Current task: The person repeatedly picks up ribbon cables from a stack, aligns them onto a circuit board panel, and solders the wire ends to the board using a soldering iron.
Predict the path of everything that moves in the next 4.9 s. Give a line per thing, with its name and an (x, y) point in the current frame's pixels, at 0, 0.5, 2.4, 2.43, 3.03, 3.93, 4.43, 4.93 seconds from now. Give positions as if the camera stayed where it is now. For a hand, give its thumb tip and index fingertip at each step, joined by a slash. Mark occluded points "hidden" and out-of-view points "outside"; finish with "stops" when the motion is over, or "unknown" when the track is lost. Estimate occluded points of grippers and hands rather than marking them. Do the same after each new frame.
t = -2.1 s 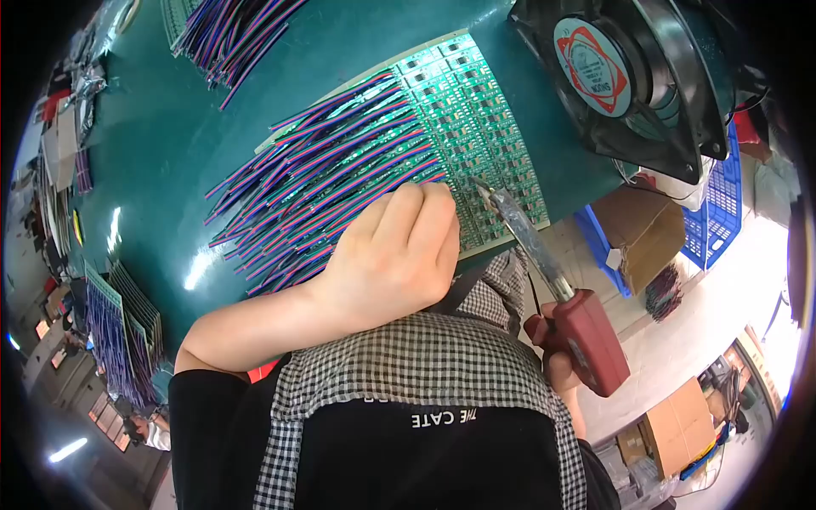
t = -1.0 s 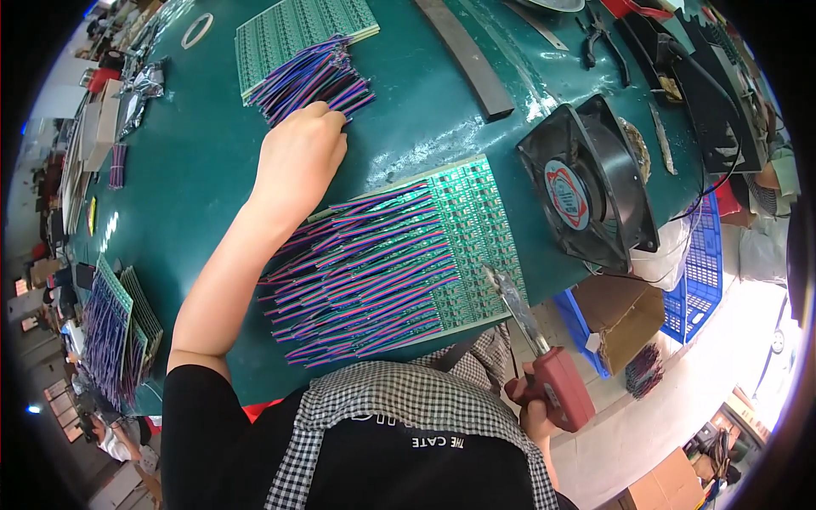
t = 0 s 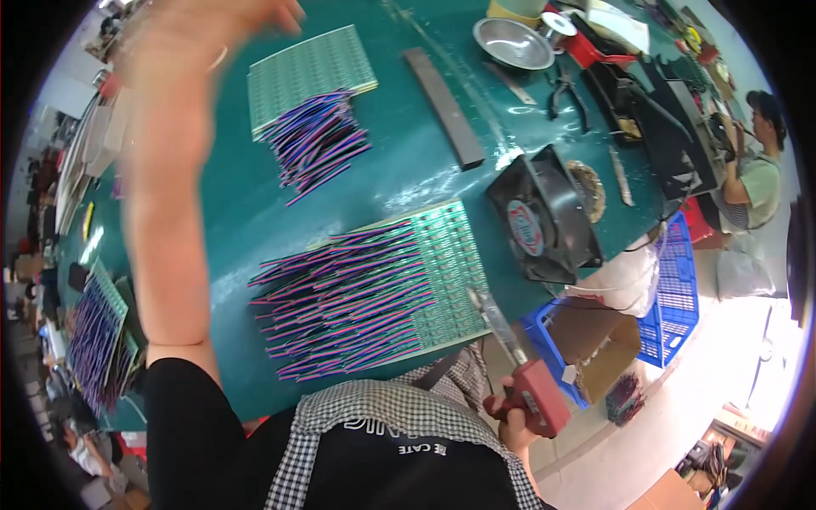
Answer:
red-handled soldering gun: (524, 365) (527, 368) (519, 395) (519, 395) (519, 397) (516, 397) (515, 399) (511, 400)
left hand: (265, 38)/(277, 22) (319, 175)/(316, 173) (403, 333)/(423, 310) (404, 332)/(423, 310) (407, 328)/(420, 311) stops
right hand: (503, 410)/(514, 375) (505, 422)/(522, 381) (491, 445)/(518, 397) (490, 445)/(518, 398) (491, 448)/(518, 400) (486, 446)/(519, 401) stops

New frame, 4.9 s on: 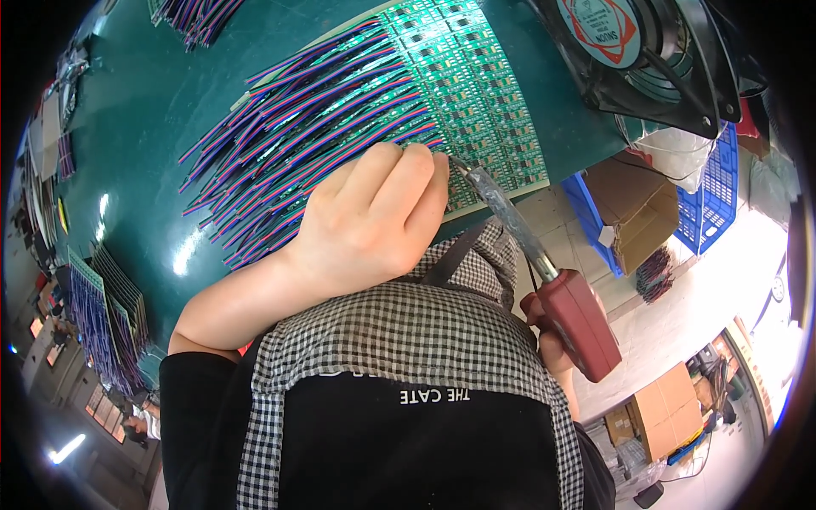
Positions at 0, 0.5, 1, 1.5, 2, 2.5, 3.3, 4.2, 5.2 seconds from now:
red-handled soldering gun: (553, 280) (580, 280) (632, 331) (741, 233) (631, 314) (563, 295) (564, 291) (546, 287) (545, 286)
multicolored ribbon cable: (436, 149) (413, 165) (389, 182) (389, 182) hidden hidden hidden hidden hidden
multicolored ribbon cable: hidden hidden hidden outside (356, 52) (439, 162) stops
left hand: (415, 177)/(432, 156) (413, 203)/(440, 161) outside outside (410, 205)/(429, 179) (411, 199)/(433, 170) (410, 198)/(434, 170) (411, 198)/(431, 170) (426, 195)/(445, 171)
right hand: (520, 338)/(559, 281) (558, 342)/(551, 288) (576, 365)/(603, 300) (696, 263)/(709, 228) (605, 350)/(606, 301) (528, 357)/(574, 290) (526, 352)/(574, 287) (512, 349)/(555, 290) (507, 347)/(562, 293)

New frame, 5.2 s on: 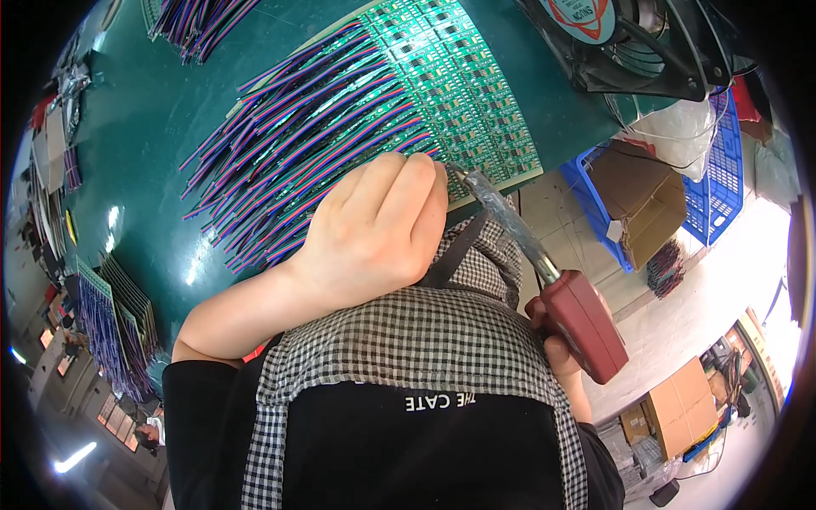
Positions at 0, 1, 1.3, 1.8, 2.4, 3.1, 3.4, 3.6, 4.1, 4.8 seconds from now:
red-handled soldering gun: (553, 280) (580, 274) (579, 276) (585, 288) (565, 284) (570, 289) (570, 287) (565, 287) stops
multicolored ribbon cable: (437, 159) (410, 190) (410, 190) hidden hidden hidden hidden hidden hidden hidden
multicolored ribbon cable: hidden hidden outside (436, 175) (439, 171) (440, 170) (440, 167) (441, 170) stops
left hand: (425, 190)/(443, 165) (270, 10)/outside outside (413, 214)/(435, 185) (412, 209)/(433, 179) (412, 210)/(435, 178) (411, 210)/(433, 177) (411, 209)/(432, 180) (416, 204)/(429, 180) (417, 204)/(432, 185)
right hand: (517, 344)/(570, 287) (562, 338)/(561, 281) (562, 341)/(562, 285) (551, 358)/(568, 285) (531, 352)/(560, 290) stops

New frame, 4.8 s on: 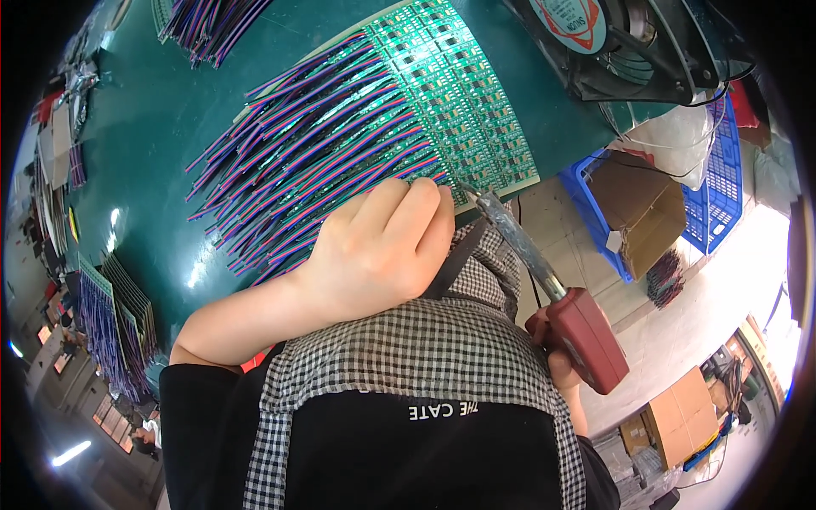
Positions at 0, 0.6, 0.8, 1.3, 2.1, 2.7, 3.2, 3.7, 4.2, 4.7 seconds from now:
red-handled soldering gun: (562, 298) (550, 298) (550, 299) (552, 293) (691, 318) (723, 213) (711, 253) (633, 310) (569, 316) (561, 305)
multicolored ribbon cable: (442, 184) (445, 185) (445, 186) (444, 183) (424, 192) (409, 199) (409, 199) hidden hidden hidden
multicolored ribbon cable: hidden hidden hidden hidden hidden hidden outside (335, 73) (441, 194) (443, 193)
left hand: (419, 211)/(433, 191) (427, 209)/(437, 196) (430, 210)/(440, 196) (421, 213)/(438, 188) (413, 220)/(424, 191) (278, 14)/(276, 2) outside (426, 223)/(440, 205) (417, 230)/(437, 198) (419, 228)/(438, 199)
right hand: (534, 360)/(562, 303) (529, 356)/(557, 302) (529, 359)/(555, 304) (528, 354)/(558, 297) (639, 369)/(664, 291) (689, 255)/(708, 229) (677, 295)/(692, 269) (593, 368)/(601, 308) (533, 367)/(547, 321) (528, 365)/(559, 305)

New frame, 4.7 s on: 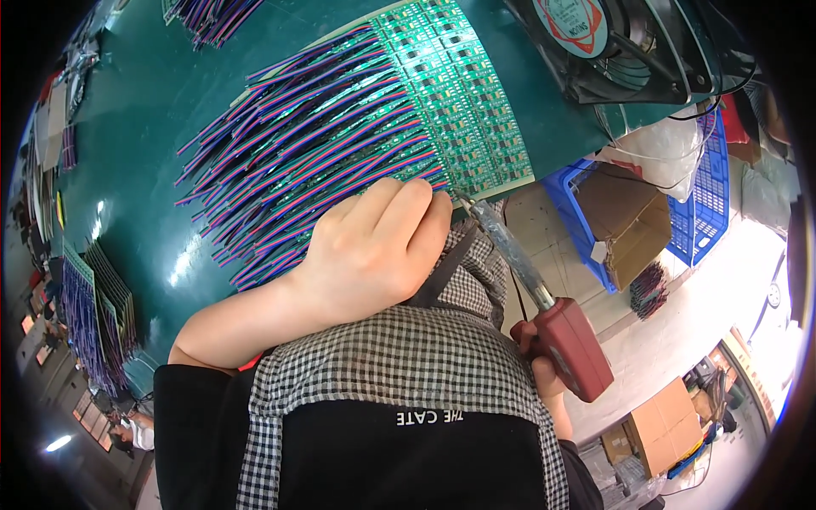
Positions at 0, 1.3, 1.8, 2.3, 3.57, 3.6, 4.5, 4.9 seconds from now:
red-handled soldering gun: (549, 309) (554, 306) (743, 315) (712, 317) (555, 316) (549, 313) (559, 320) (593, 288)
multicolored ribbon cable: (439, 190) (440, 189) (432, 192) (447, 180) (445, 189) (446, 188) (444, 188) (394, 227)
left hand: (413, 225)/(434, 195) (416, 222)/(437, 192) (414, 226)/(436, 197) (418, 221)/(441, 186) (422, 219)/(431, 201) (421, 221)/(432, 202) (425, 217)/(435, 200) (367, 132)/(374, 98)
right hand: (517, 368)/(547, 309) (520, 366)/(543, 308) (693, 359)/(702, 274) (657, 355)/(673, 300) (509, 372)/(542, 315) (505, 373)/(540, 315) (520, 369)/(538, 328) (571, 351)/(561, 288)

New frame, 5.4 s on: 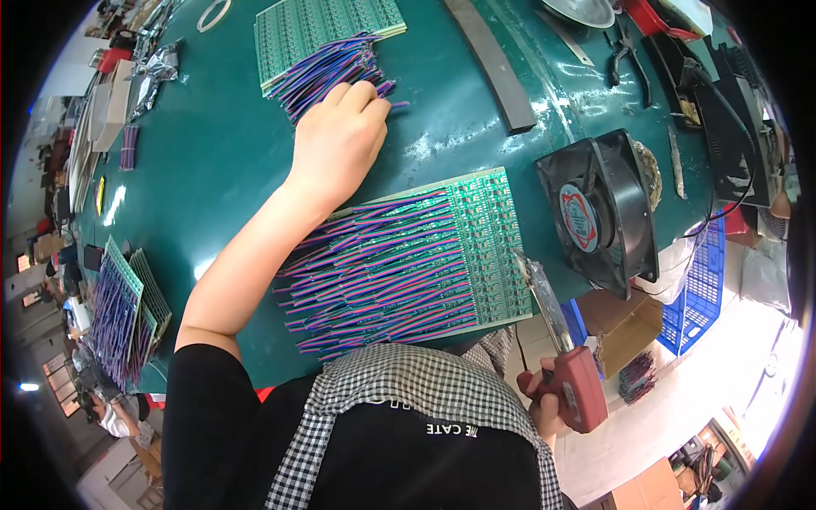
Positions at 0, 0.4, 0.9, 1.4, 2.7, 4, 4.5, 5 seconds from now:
red-handled soldering gun: (569, 352) (576, 364) (572, 387) (574, 363) (563, 354) (560, 365) (563, 366) (570, 363)
green circuit board panel with wires: (414, 261) (414, 261) (416, 269) (455, 305) stops
multicolored ribbon cable: (386, 106) (446, 194) (451, 200) (457, 207) (498, 241) (504, 247) stops
left hand: (376, 117)/(383, 107) (416, 205)/(427, 186) (416, 203)/(425, 195) (441, 224)/(440, 212) (474, 261)/(490, 244) (483, 259)/(492, 247) (485, 255)/(487, 252) (486, 260)/(489, 254)
right hand: (538, 403)/(556, 359) (545, 414)/(556, 367) (541, 433)/(556, 388) (539, 412)/(558, 364) (531, 405)/(558, 358) (517, 411)/(554, 373) (519, 413)/(560, 371) (542, 407)/(556, 370)

